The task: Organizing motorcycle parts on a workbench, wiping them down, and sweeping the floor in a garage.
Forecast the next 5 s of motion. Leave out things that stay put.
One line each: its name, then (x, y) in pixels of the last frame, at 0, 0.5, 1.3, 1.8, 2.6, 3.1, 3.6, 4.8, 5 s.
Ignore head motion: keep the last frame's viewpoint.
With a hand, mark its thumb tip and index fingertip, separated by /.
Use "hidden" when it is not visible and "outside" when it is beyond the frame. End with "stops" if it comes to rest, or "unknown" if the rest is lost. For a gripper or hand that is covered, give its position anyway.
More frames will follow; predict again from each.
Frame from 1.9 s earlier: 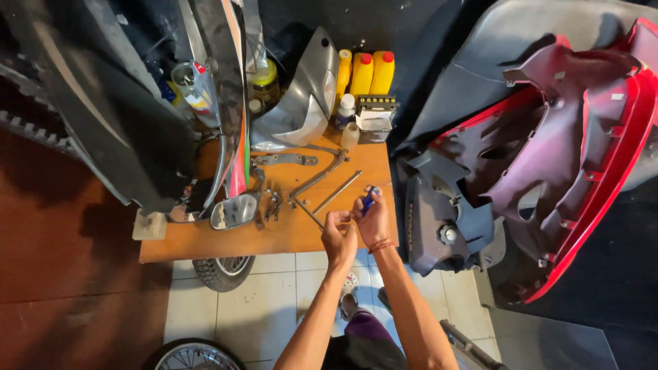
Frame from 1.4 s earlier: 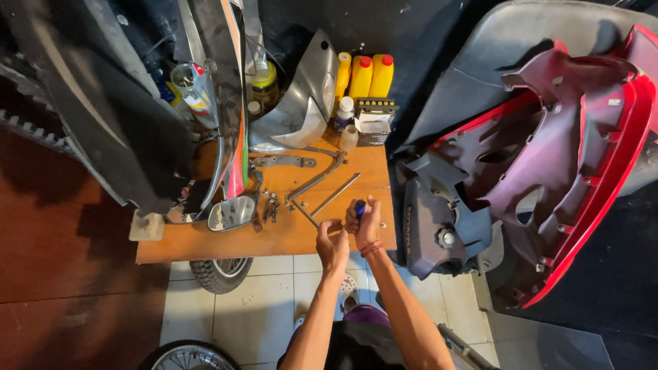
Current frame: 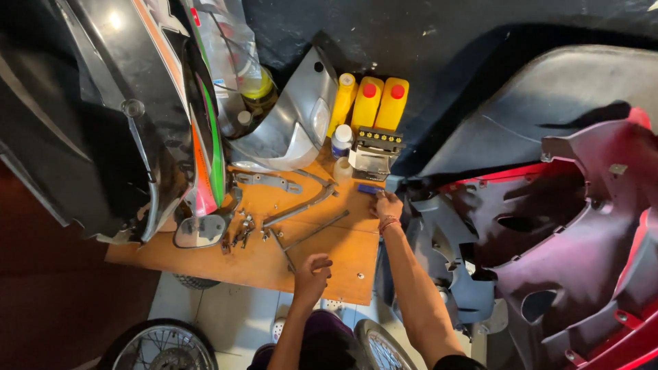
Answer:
blue lighter: (369, 190) (362, 214) (362, 291) (366, 276) (366, 287) stops
left hand: (326, 268)/(329, 257) (333, 272)/(334, 259) (331, 338)/(332, 325) (317, 338)/(318, 324) (298, 296)/(299, 286) (237, 264)/(231, 246) (228, 251)/(223, 248) (241, 251)/(239, 246) (244, 252)/(243, 247)
right hand: (380, 192)/(381, 191) (369, 201)/(366, 200) (366, 283)/(371, 277) (358, 276)/(361, 268) (289, 251)/(290, 245) (255, 250)/(253, 241) (260, 255)/(258, 244) (245, 256)/(246, 248) (248, 255)/(250, 249)

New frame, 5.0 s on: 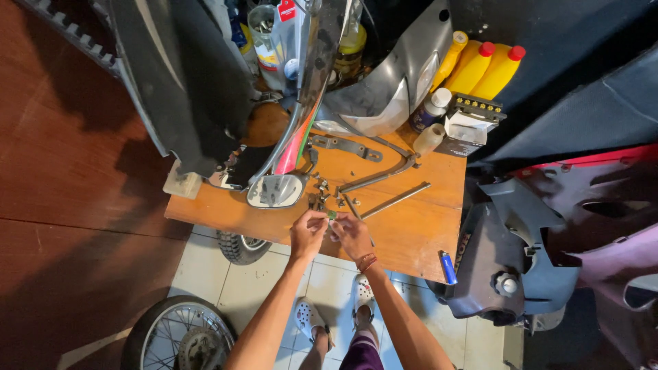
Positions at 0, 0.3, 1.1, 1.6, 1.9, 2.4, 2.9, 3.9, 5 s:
T-handle socket wrench: (393, 202) (393, 202) (403, 197) (423, 193) (444, 190) (476, 182) (532, 185) stops
long metal pincers: (389, 168) (389, 168) (389, 168) (389, 168) (389, 168) (395, 164) (398, 161) (447, 186) (420, 195)
left hand: (327, 219)/(326, 213) (327, 219)/(329, 215) (330, 232)/(335, 217) (351, 235)/(357, 222) (358, 217)/(365, 204) (362, 196)/(366, 184) (370, 178)/(362, 174) (403, 202)/(400, 192) (408, 215)/(399, 221)
right hand: (332, 222)/(331, 217) (341, 224)/(342, 216) (356, 218)/(361, 214) (382, 224)/(387, 222) (398, 230)/(404, 227) (398, 226)/(400, 219) (393, 225)/(396, 216) (459, 214)/(471, 200) (425, 225)/(423, 228)

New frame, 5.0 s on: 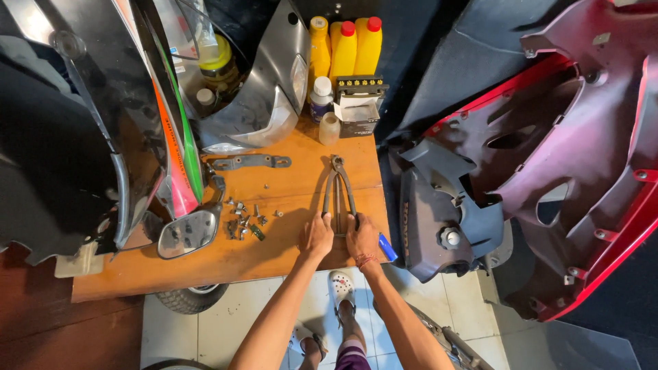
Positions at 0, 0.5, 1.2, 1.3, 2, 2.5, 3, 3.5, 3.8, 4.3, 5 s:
long metal pincers: (338, 188) (336, 184) (363, 176) (365, 172) (362, 178) stops
flat slotted metal bracket: (252, 161) (252, 161) (252, 161) (252, 161) (252, 161) (251, 160) (270, 168) (275, 198) (257, 207) stops
left hand: (328, 213)/(325, 220) (323, 211)/(320, 201) (351, 213)/(348, 196) (355, 211)/(351, 194) (308, 212)/(302, 197) (246, 209)/(237, 195) (248, 225)/(230, 202) (250, 240)/(230, 218) (244, 243)/(234, 215) (256, 251)/(250, 235) (258, 251)/(256, 238)
right hand: (350, 216)/(352, 218) (347, 212)/(355, 204) (372, 199)/(378, 193) (373, 195)/(379, 189) (318, 203)/(316, 190) (284, 173)/(290, 151) (301, 182)/(301, 180) (280, 233)/(283, 228) (256, 246)/(263, 239) (294, 250)/(297, 239) (287, 220)/(285, 216)

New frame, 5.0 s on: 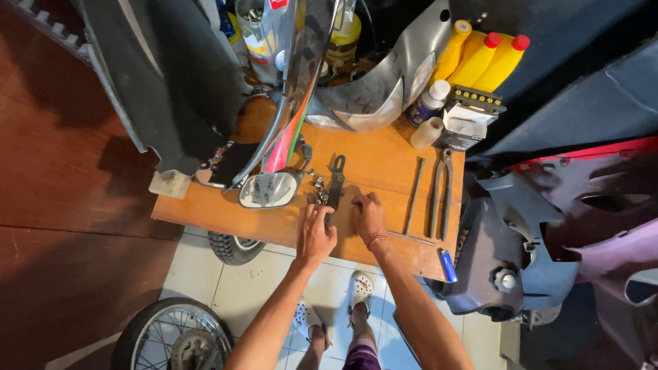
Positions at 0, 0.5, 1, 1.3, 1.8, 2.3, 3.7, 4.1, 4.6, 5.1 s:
left hand: (327, 227)/(331, 214) (323, 226)/(328, 214) (315, 224)/(320, 216) (316, 227)/(321, 217) (317, 229)/(320, 206) (313, 232)/(313, 212) (315, 234)/(314, 226) (323, 224)/(317, 221) (330, 217)/(348, 218) (415, 301)/(416, 274)
right hand: (354, 207)/(353, 203) (353, 204)/(355, 199) (358, 203)/(359, 200) (342, 205)/(344, 200) (354, 222)/(355, 215) (347, 222)/(348, 216) (342, 213)/(342, 207) (370, 220)/(370, 212) (351, 219)/(352, 205) (401, 272)/(382, 251)

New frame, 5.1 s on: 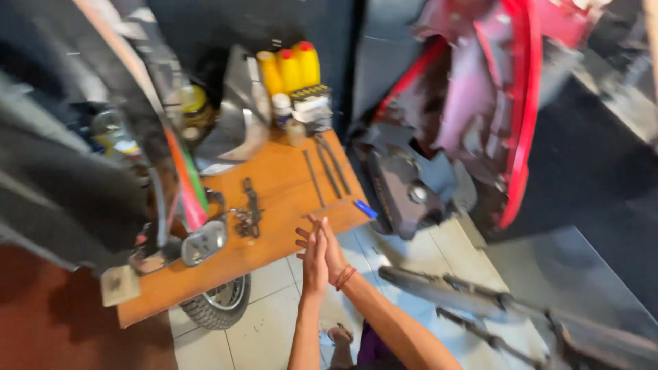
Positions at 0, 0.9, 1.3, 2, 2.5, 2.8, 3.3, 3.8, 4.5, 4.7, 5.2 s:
grey-brown rag: hidden outside outside outside (314, 270) (288, 226) (294, 184) (292, 197) (299, 207) (296, 200) (290, 220)
left hand: (323, 232)/(320, 217) outside outside outside/(529, 345) (339, 279)/(336, 259) (296, 220)/(288, 214) (293, 210)/(279, 202) (276, 220)/(264, 215) (278, 230)/(262, 220) (275, 236)/(263, 221) (278, 281)/(265, 260)
right hand: (312, 223)/(300, 221) outside outside outside (339, 271)/(329, 257) (311, 236)/(310, 203) (288, 167)/(293, 154) (272, 186)/(272, 179) (281, 202)/(277, 199) (278, 193)/(272, 175) (292, 231)/(287, 214)

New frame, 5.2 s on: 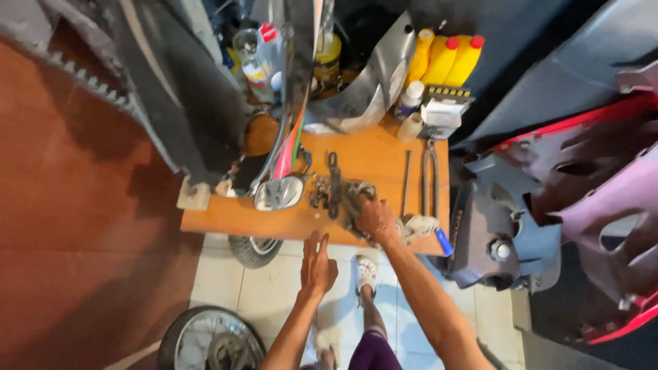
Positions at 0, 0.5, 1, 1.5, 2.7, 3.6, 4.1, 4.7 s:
blue lighter: (443, 242) (443, 242) (443, 242) (443, 242) (443, 242) (441, 242) (486, 232) (483, 227)
grey-brown rag: (365, 211) (340, 277) (319, 255) (275, 249) (384, 266) (411, 240) (455, 243) (451, 254)
left hand: (330, 264)/(326, 237) (312, 289)/(304, 264) (299, 294)/(290, 274) (282, 296)/(270, 276) (370, 301)/(355, 256) (420, 257)/(401, 231) (455, 238)/(450, 219) (454, 246)/(440, 229)
right hand: (360, 221)/(362, 202) (324, 269)/(335, 249) (318, 262)/(322, 243) (270, 263)/(275, 245) (380, 267)/(386, 258) (434, 244)/(443, 233) (480, 236)/(485, 230) (478, 228)/(478, 220)

